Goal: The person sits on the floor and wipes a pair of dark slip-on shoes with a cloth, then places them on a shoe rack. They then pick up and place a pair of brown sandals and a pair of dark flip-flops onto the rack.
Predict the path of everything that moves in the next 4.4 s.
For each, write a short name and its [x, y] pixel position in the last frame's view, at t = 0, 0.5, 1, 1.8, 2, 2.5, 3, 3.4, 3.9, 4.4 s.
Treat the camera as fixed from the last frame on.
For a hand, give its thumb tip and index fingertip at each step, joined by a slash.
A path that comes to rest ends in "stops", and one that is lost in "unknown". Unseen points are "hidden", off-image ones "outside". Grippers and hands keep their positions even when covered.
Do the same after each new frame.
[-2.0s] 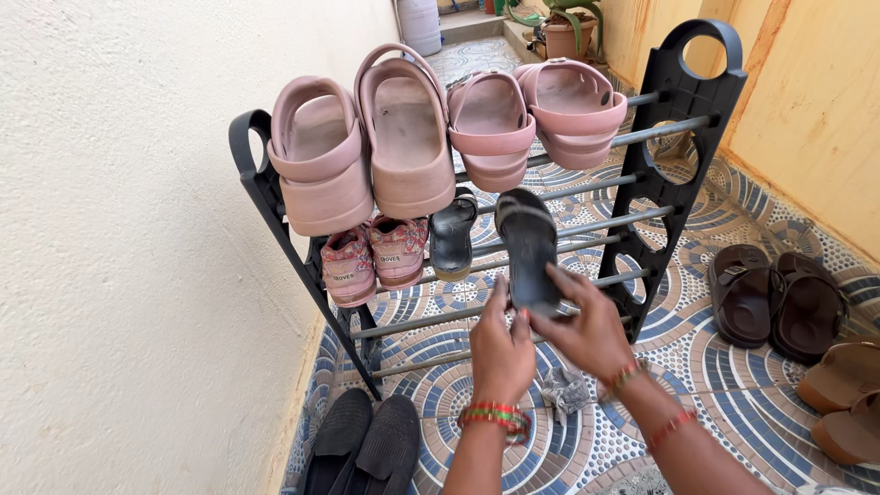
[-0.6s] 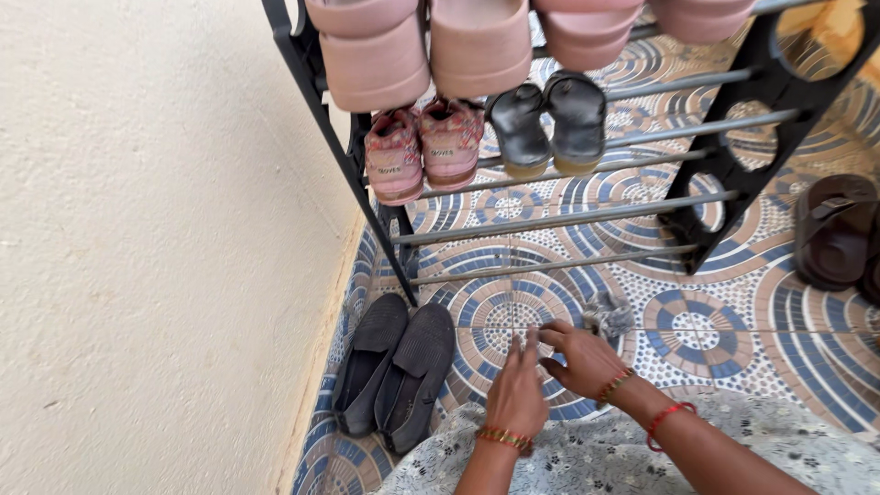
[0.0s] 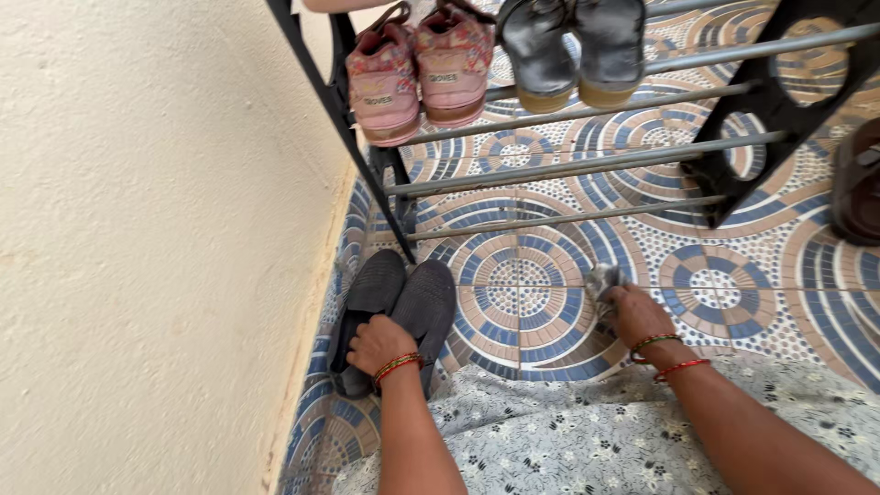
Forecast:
grey-white cloth: [602, 286] [634, 334] [674, 369] [609, 270] [646, 276] [673, 256] [668, 249] [662, 261] [659, 274] [614, 275]
dark slip-on shoe: [422, 313] [427, 334] [469, 364] [602, 327] [598, 314] [590, 312] [588, 310] [609, 327] [604, 329] [578, 324]
dark slip-on shoe: [364, 309] [367, 329] [396, 387] [541, 293] [542, 286] [536, 283] [530, 283] [529, 287] [527, 285] [520, 281]
left hand: [386, 327]/[383, 330] [386, 351]/[370, 348] [464, 362]/[459, 356] [587, 352]/[562, 328] [579, 347]/[556, 322] [556, 332]/[542, 323] [549, 321]/[548, 325] [554, 336]/[569, 320] [564, 328]/[540, 295] [511, 300]/[496, 278]
right hand: [609, 316]/[605, 299] [633, 346]/[637, 332] [667, 371]/[675, 350] [610, 305]/[601, 291] [643, 289]/[643, 286] [665, 262]/[662, 250] [669, 258]/[655, 244] [667, 267]/[664, 259] [664, 287]/[671, 285] [618, 291]/[602, 263]

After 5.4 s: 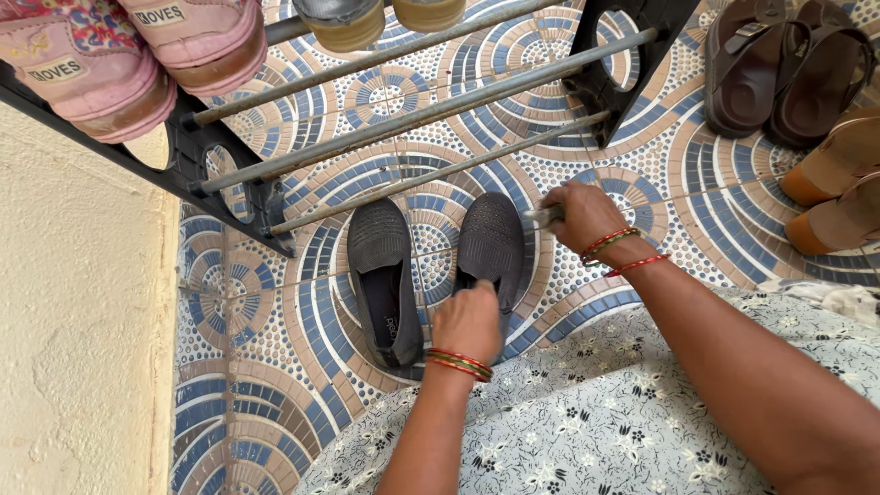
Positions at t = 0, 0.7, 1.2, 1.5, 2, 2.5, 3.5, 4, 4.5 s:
grey-white cloth: [543, 217] [483, 268] [479, 258] [517, 222] [509, 220] [491, 224] [494, 245] [602, 167] [595, 175]
dark slip-on shoe: [490, 261] [468, 251] [473, 251] [477, 261] [478, 261] [478, 262] [514, 248] [502, 241] [497, 239]
left hand: [480, 313]/[481, 303] [447, 281]/[437, 257] [466, 295]/[463, 275] [464, 307]/[465, 285] [468, 323]/[460, 284] [471, 324]/[466, 277] [467, 288]/[463, 289] [455, 282]/[456, 269] [451, 288]/[448, 269]
right hand: [546, 227]/[543, 215] [502, 281]/[485, 259] [502, 260]/[483, 251] [531, 231]/[516, 224] [530, 226]/[513, 224] [517, 231]/[492, 224] [505, 260]/[496, 238] [590, 166]/[596, 157] [595, 172]/[584, 169]

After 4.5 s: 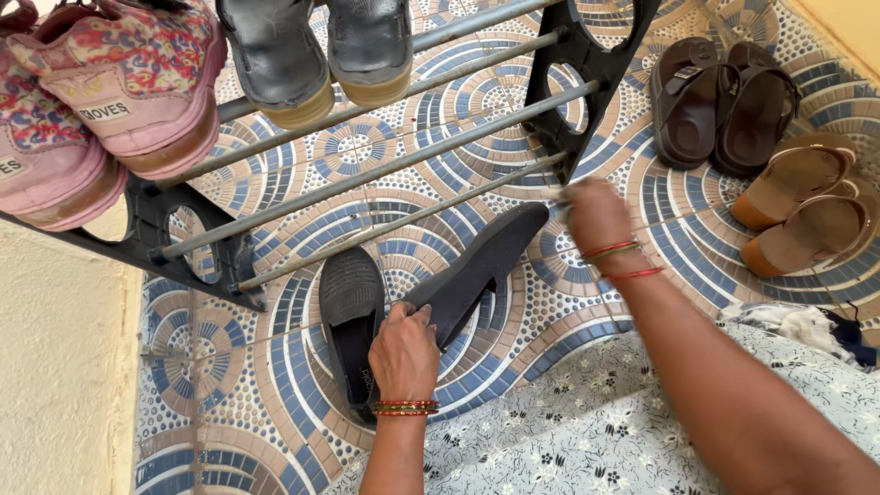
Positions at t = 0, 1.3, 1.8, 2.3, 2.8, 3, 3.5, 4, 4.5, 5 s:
grey-white cloth: [564, 206] [534, 219] [506, 236] [496, 259] [492, 308] [493, 300] [504, 265] [550, 291] [536, 281] [484, 266]
dark slip-on shoe: [474, 275] [471, 276] [466, 286] [468, 270] [473, 267] [478, 273] [435, 296] [428, 284] [419, 289] [416, 301]
left hand: [431, 328]/[428, 309] [433, 327]/[430, 306] [436, 326]/[431, 311] [441, 324]/[425, 301] [443, 327]/[426, 302] [457, 339]/[443, 324] [456, 329]/[456, 305] [455, 311]/[458, 305] [443, 321]/[445, 318] [445, 353]/[435, 346]
right hand: [564, 204]/[553, 201] [533, 218]/[523, 213] [519, 236]/[504, 229] [497, 258]/[481, 228] [474, 299]/[483, 294] [487, 305]/[487, 295] [517, 277]/[492, 255] [547, 300]/[557, 296] [543, 288]/[530, 281] [496, 275]/[492, 260]

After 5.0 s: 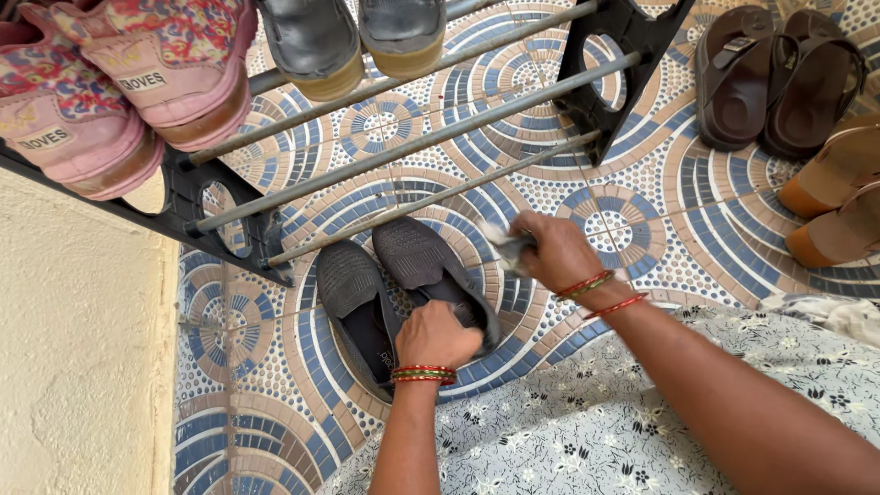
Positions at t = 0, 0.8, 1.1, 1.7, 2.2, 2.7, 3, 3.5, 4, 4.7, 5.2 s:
grey-white cloth: [506, 247] [514, 280] [494, 287] [487, 246] [467, 247] [476, 263] [500, 246] [480, 247] [474, 241] [487, 238] [485, 245]
dark slip-on shoe: [436, 282] [441, 286] [439, 286] [451, 272] [452, 267] [491, 267] [495, 265] [496, 282] stops
left hand: [465, 334]/[454, 327] [481, 319]/[457, 320] [475, 317]/[473, 301] [493, 325]/[473, 284] [493, 333]/[483, 287] [487, 336]/[508, 305] [489, 336]/[510, 304] [477, 295]/[466, 285] [454, 303]/[451, 294] [458, 309]/[461, 299] [458, 307]/[461, 310]
right hand: [518, 257]/[515, 242] [514, 286]/[528, 282] [489, 293]/[504, 302] [502, 259]/[500, 252] [493, 264]/[491, 260] [516, 270]/[496, 250] [525, 250]/[513, 234] [500, 255]/[483, 244] [503, 256]/[475, 241] [519, 251]/[505, 237] [506, 259]/[490, 249]

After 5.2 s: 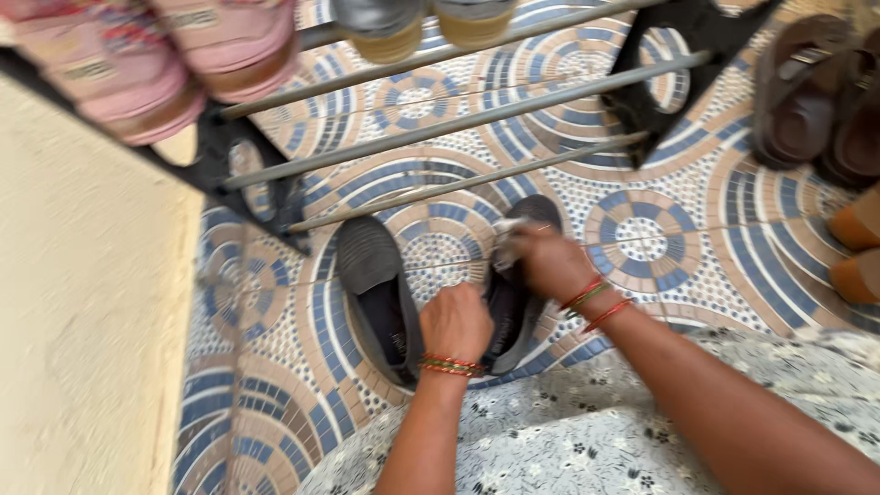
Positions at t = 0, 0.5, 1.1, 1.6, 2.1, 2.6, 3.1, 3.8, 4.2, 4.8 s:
grey-white cloth: [507, 241] [507, 256] [527, 258] [531, 245] [490, 243] [555, 211] [525, 294] [520, 288] [549, 268] [505, 255]
dark slip-on shoe: [518, 285] [526, 290] [518, 290] [514, 287] [517, 291] [525, 279] [491, 271] [498, 271] [510, 287] [487, 272]
left hand: [475, 301]/[478, 304] [482, 309]/[480, 309] [475, 310]/[472, 308] [469, 306]/[468, 306] [480, 300]/[483, 308] [483, 291]/[483, 297] [456, 292]/[455, 289] [468, 297]/[464, 298] [498, 305]/[469, 291] [509, 293]/[513, 288]
right hand: [528, 257]/[512, 245] [529, 259]/[512, 248] [533, 268]/[532, 259] [539, 257]/[529, 244] [518, 254]/[500, 244] [559, 220]/[576, 218] [546, 295]/[522, 295] [512, 309]/[546, 293] [573, 268]/[556, 265] [537, 257]/[518, 254]

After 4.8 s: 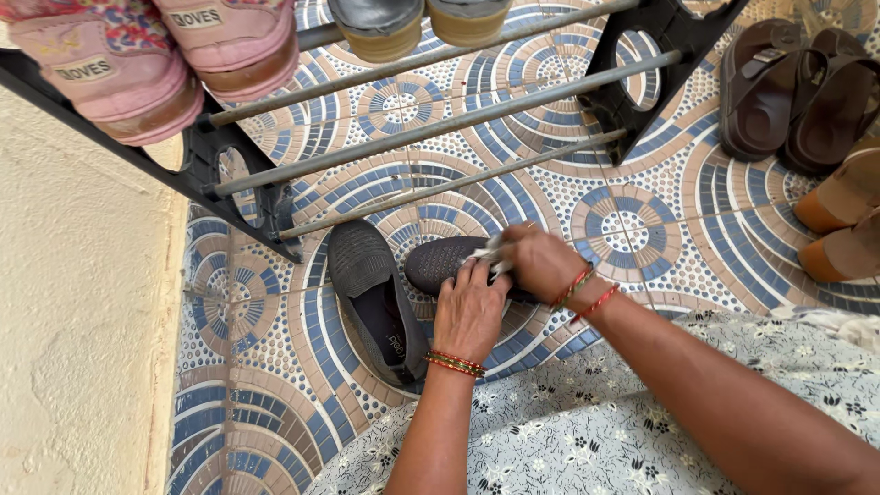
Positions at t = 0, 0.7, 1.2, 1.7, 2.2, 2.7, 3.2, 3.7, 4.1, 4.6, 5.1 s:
grey-white cloth: [491, 253] [549, 217] [467, 270] [497, 235] [502, 223] [524, 223] [518, 219] [511, 215] [566, 191] [518, 221] [516, 231]
dark slip-on shoe: [474, 269] [506, 279] [477, 303] [475, 302] [479, 299] [481, 297] [485, 304] [491, 302] [502, 302] [489, 267] [488, 266]
left hand: [496, 290]/[500, 285] [498, 285]/[496, 285] [456, 282]/[456, 277] [462, 277]/[466, 270] [461, 274]/[465, 267] [466, 274]/[469, 270] [472, 282]/[474, 279] [483, 283]/[482, 279] [508, 293]/[506, 283] [466, 283]/[465, 279] [481, 285]/[477, 265]
right hand: [522, 255]/[504, 252] [568, 229]/[553, 213] [492, 295]/[487, 296] [517, 256]/[506, 239] [528, 239]/[501, 217] [542, 223]/[526, 232] [541, 225]/[526, 227] [532, 219]/[519, 218] [581, 194]/[565, 192] [536, 229]/[518, 220] [530, 241]/[515, 225]

